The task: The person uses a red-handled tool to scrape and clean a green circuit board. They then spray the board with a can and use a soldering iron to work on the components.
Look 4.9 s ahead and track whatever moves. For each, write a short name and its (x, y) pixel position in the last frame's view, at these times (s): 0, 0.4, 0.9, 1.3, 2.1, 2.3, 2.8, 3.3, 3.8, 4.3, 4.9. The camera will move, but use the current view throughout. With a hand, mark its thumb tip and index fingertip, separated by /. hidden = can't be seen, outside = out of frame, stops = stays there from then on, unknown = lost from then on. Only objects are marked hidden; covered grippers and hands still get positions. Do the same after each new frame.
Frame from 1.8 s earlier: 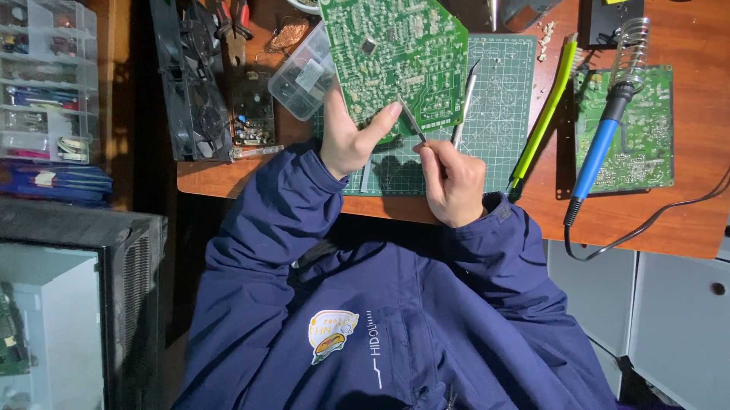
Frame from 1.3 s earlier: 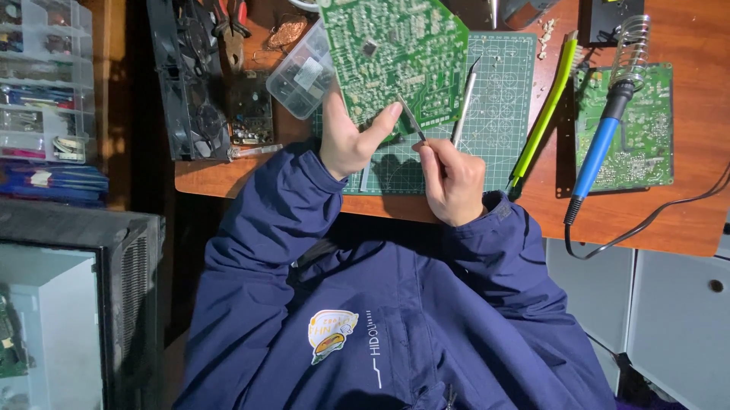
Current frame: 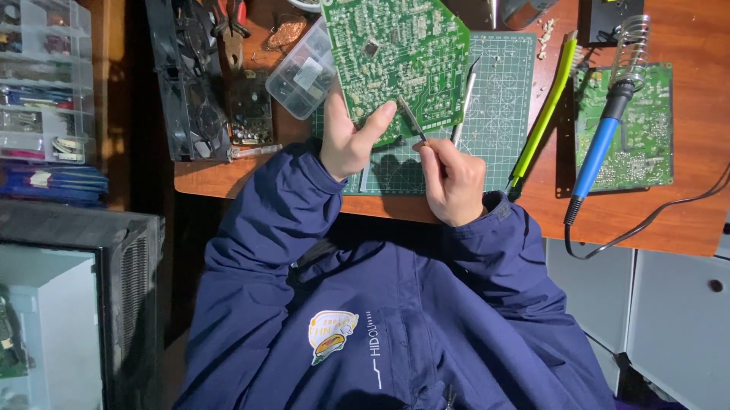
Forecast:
green circuit board with cut corner: (398, 63) (399, 63) (412, 67) (394, 64) (385, 57) (385, 57) (384, 56) (379, 53) (377, 49) (374, 46) (389, 58)
red-handled metal file: (431, 150) (431, 150) (433, 158) (430, 153) (432, 149) (429, 146) (429, 144) (429, 144) (427, 144) (454, 141) (454, 132)
left hand: (389, 102)/(367, 52) (387, 102)/(367, 52) (400, 106)/(388, 58) (387, 96)/(371, 51) (354, 86)/(338, 42) (355, 87)/(330, 51) (351, 84)/(324, 60) (352, 83)/(320, 61) (355, 84)/(323, 46) (342, 76)/(310, 46) (360, 75)/(344, 28)
right hand: (424, 149)/(418, 150) (425, 149)/(418, 150) (422, 152)/(420, 157) (429, 152)/(422, 153) (431, 151)/(422, 149) (430, 151)/(420, 149) (430, 150)/(418, 149) (424, 148)/(420, 148) (420, 147)/(417, 146) (452, 139)/(445, 128) (454, 127)/(453, 131)

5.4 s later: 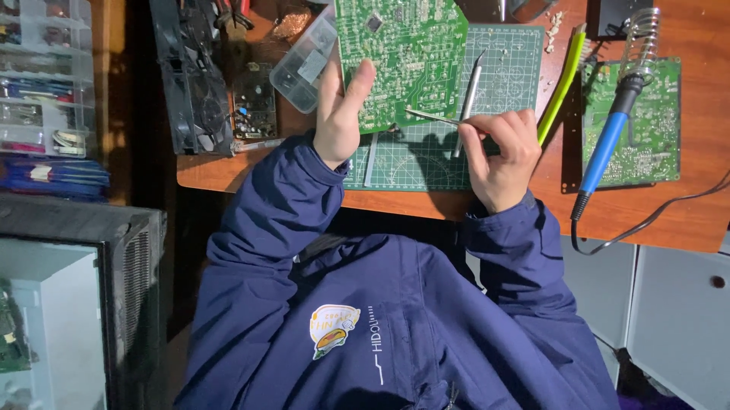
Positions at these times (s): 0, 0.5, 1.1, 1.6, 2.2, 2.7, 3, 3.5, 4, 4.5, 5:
green circuit board with cut corner: (400, 50) (404, 55) (391, 47) (395, 50) (399, 52) (403, 51) (399, 49) (397, 49) (397, 42) (410, 50) (415, 53)
red-handled metal file: (465, 124) (465, 126) (488, 119) (463, 124) (465, 125) (466, 123) (510, 138) (505, 145) (571, 125) (517, 128) (515, 129)
left hand: (363, 66)/(349, 16) (360, 67)/(353, 16) (346, 62)/(335, 17) (352, 68)/(340, 18) (357, 69)/(343, 22) (356, 67)/(344, 21) (352, 66)/(345, 19) (388, 78)/(353, 19) (406, 91)/(358, 25) (415, 100)/(371, 33) (419, 102)/(374, 35)
right hand: (462, 119)/(464, 128) (462, 119)/(466, 129) (487, 115)/(480, 124) (464, 122)/(464, 126) (466, 121)/(468, 126) (474, 117)/(474, 126) (510, 126)/(502, 111) (503, 153)/(520, 113) (581, 125)/(567, 121) (538, 124)/(513, 126) (538, 125)/(513, 126)

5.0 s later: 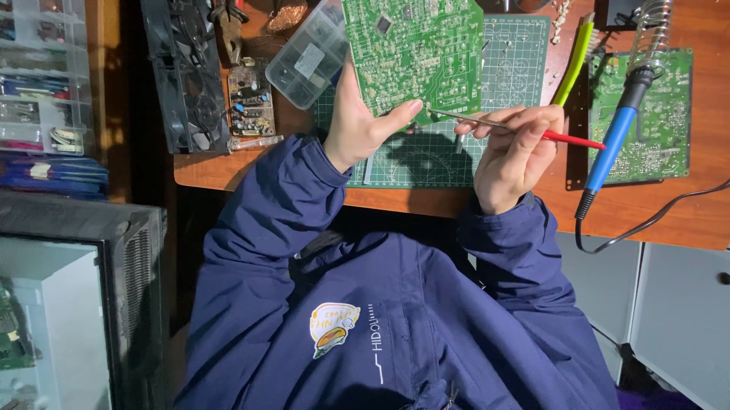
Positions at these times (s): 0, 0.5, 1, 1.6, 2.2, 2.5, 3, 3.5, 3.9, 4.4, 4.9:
green circuit board with cut corner: (414, 48) (415, 48) (416, 46) (414, 47) (413, 51) (409, 50) (410, 57) (435, 68) (444, 76) (409, 55) (409, 47)
red-handled metal file: (517, 128) (518, 126) (523, 128) (518, 127) (517, 134) (512, 147) (485, 119) (457, 114) (454, 121) (519, 104) (496, 99)
left hand: (418, 99)/(371, 29) (421, 98)/(379, 32) (420, 95)/(375, 27) (417, 92)/(380, 30) (404, 83)/(375, 23) (390, 78)/(364, 21) (395, 96)/(368, 35) (419, 136)/(412, 76) (418, 141)/(417, 79) (349, 82)/(340, 27) (348, 62)/(343, 15)
right hand: (541, 123)/(515, 124) (538, 119)/(513, 121) (546, 122)/(518, 122) (539, 122)/(511, 123) (539, 133)/(507, 131) (524, 147)/(498, 143) (458, 121)/(461, 115) (436, 108)/(437, 113) (447, 111)/(437, 126) (505, 111)/(497, 105) (523, 135)/(496, 95)

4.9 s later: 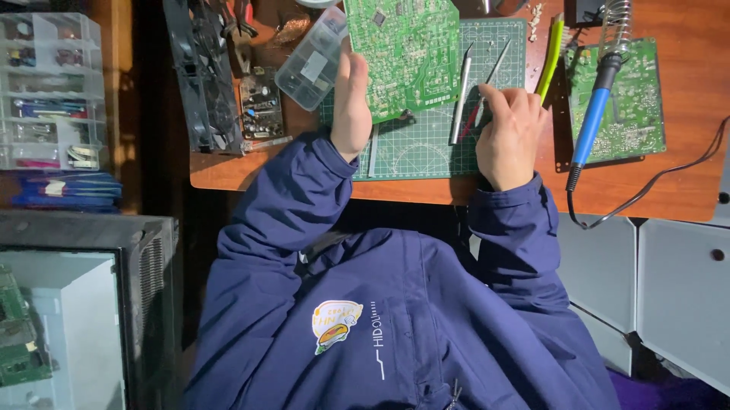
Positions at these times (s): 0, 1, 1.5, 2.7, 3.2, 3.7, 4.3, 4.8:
green circuit board with cut corner: (405, 48) (403, 44) (413, 35) (388, 9) stops
red-handled metal file: (485, 89) (499, 89) (514, 90) stops
spray can with red straw: hidden outside (588, 60) (468, 134) stops
left hand: (353, 61)/(343, 26) (356, 52)/(363, 19) (372, 56)/(355, 31) (351, 42)/(335, 16) (350, 43)/(337, 18) (352, 42)/(337, 19) (352, 40)/(341, 12) (351, 39)/(339, 12)
right hand: (511, 123)/(484, 88) outside (501, 84)/(558, 42) (434, 143)/(456, 109) stops

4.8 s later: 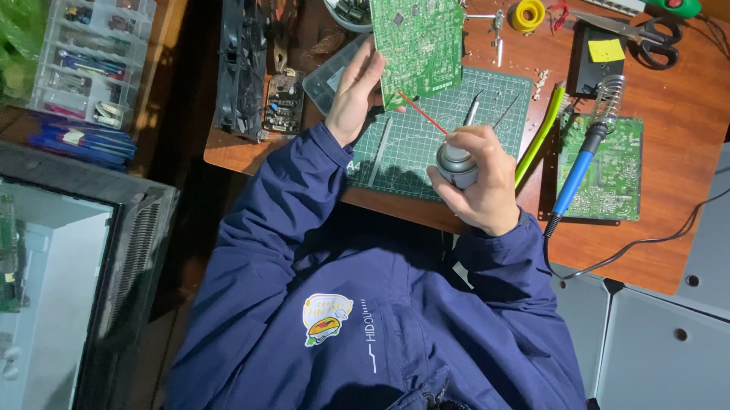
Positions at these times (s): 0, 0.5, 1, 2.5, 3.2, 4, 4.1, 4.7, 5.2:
green circuit board with cut corner: (417, 42) (419, 43) (418, 43) (424, 63) (426, 65) (428, 69) (428, 72) (432, 71) (425, 72)
red-handled metal file: (503, 115) (503, 115) (503, 115) (503, 115) (503, 115) (490, 144) (488, 146) (485, 145) (476, 166)
spray can with red straw: (459, 162) (455, 162) (467, 158) (542, 77) (527, 67) (521, 69) stops
left hand: (378, 61)/(373, 36) (379, 63)/(376, 36) (377, 62)/(375, 34) (386, 75)/(389, 45) (386, 74)/(390, 40) (385, 82)/(372, 46) (386, 83)/(379, 43) (388, 84)/(385, 43) (382, 83)/(380, 43)
right hand: (431, 168)/(455, 141) (429, 167)/(449, 140) (439, 162)/(464, 136) (540, 50)/(587, 34) (522, 39)/(582, 22) (492, 132)/(502, 135) (494, 132)/(509, 125) (497, 142)/(505, 145) (490, 164)/(497, 170)

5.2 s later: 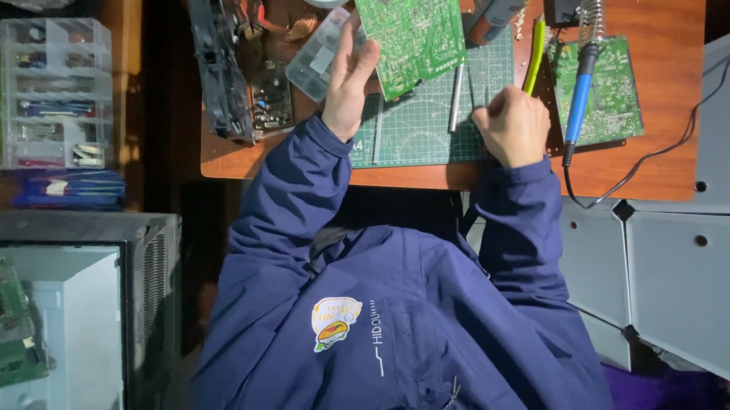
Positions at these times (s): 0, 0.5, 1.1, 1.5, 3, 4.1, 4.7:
green circuit board with cut corner: (411, 30) (420, 26) (419, 46) (425, 51) (399, 17) (401, 15) (395, 13)
red-handled metal file: (487, 108) (487, 70) (472, 67) (459, 84) (447, 107) (449, 87) (453, 85)
left hand: (370, 50)/(358, 10) (383, 55)/(368, 10) (390, 54)/(381, 17) (395, 53)/(383, 26) (399, 61)/(367, 84) (403, 64)/(374, 91) (400, 65)/(362, 77)
right hand: (489, 114)/(498, 118) (480, 80)/(491, 54) (472, 66)/(462, 69) (461, 85)/(454, 87) (443, 105)/(445, 104) (447, 84)/(446, 85) (453, 82)/(451, 84)

